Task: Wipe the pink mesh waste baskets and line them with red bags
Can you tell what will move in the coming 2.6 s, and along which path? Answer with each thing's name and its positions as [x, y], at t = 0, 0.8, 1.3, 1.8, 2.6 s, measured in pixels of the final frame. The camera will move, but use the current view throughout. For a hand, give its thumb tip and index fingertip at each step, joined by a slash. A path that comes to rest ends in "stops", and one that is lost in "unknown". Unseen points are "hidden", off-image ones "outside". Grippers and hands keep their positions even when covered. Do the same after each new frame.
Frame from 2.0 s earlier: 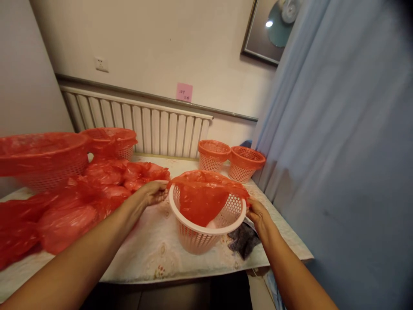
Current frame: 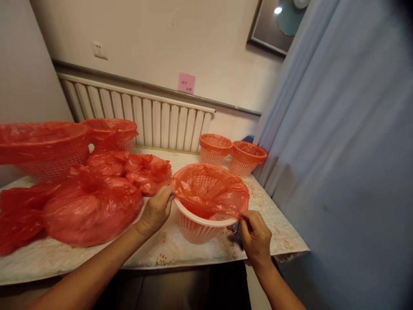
left hand: [171, 194]/[176, 197] [172, 207]/[179, 209] [181, 208]/[187, 199] [192, 212]/[190, 219] [189, 222]/[192, 215]
right hand: [244, 218]/[239, 217] [234, 225]/[228, 223] [239, 225]/[232, 221] [223, 224]/[224, 219] [218, 220]/[222, 225]

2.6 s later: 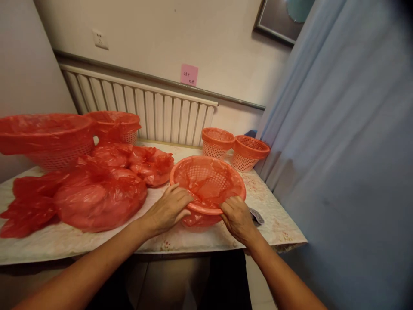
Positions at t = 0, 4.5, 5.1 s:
empty red plastic bag: [207, 186] [209, 201] [207, 182]
left hand: [191, 211]/[195, 204] [196, 233]/[193, 239] [193, 200]/[189, 202]
right hand: [219, 210]/[223, 214] [193, 195]/[191, 194] [223, 208]/[224, 205]

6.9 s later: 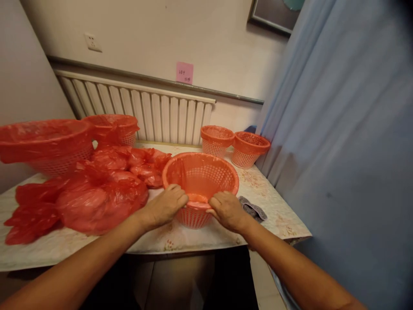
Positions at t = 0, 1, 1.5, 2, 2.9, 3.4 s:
pink mesh waste basket: [199, 189] [198, 190] [197, 188] [200, 185] [269, 169] [272, 169]
empty red plastic bag: [200, 181] [199, 184] [197, 182] [201, 178] [272, 162] [276, 162]
left hand: [185, 201]/[184, 206] [165, 181]/[163, 167] [163, 176]/[159, 168] [167, 218]/[163, 211] [164, 222]/[161, 215] unknown
right hand: [206, 209]/[213, 207] [232, 191]/[229, 177] [226, 189]/[227, 178] [223, 197]/[222, 199] [279, 176]/[282, 177] [282, 175]/[285, 176]

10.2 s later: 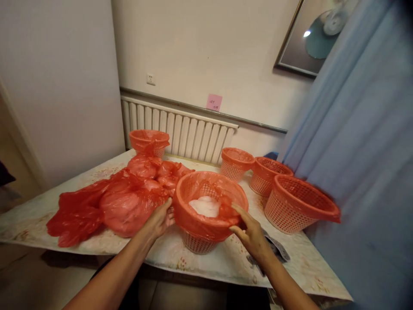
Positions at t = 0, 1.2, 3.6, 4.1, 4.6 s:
red plastic bag with white waste: [210, 205] [215, 204] [210, 198] [210, 192] [215, 201]
right hand: [233, 224]/[232, 208] [256, 211]/[261, 215] [237, 163]/[236, 166] [245, 165]/[246, 162] [248, 184]/[246, 183]

